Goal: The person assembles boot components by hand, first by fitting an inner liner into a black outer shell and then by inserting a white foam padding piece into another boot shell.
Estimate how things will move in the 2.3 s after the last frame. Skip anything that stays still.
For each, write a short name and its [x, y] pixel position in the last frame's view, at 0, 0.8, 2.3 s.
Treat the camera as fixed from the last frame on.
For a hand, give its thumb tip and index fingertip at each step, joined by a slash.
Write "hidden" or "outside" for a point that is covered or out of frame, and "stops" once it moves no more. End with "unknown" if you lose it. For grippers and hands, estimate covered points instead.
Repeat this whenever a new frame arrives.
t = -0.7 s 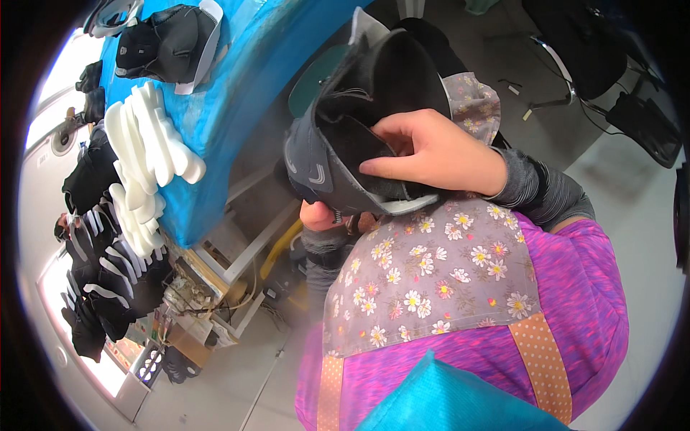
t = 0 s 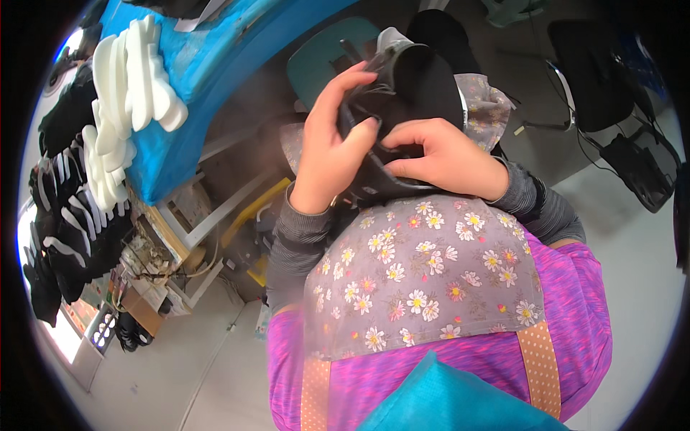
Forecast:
black boot shell with inner liner: [397, 113] [420, 86] [413, 90]
left hand: [371, 124]/[368, 77] [358, 120]/[356, 77] [366, 96]/[371, 71]
right hand: [389, 164]/[383, 148] [399, 123]/[398, 118] [408, 142]/[404, 137]

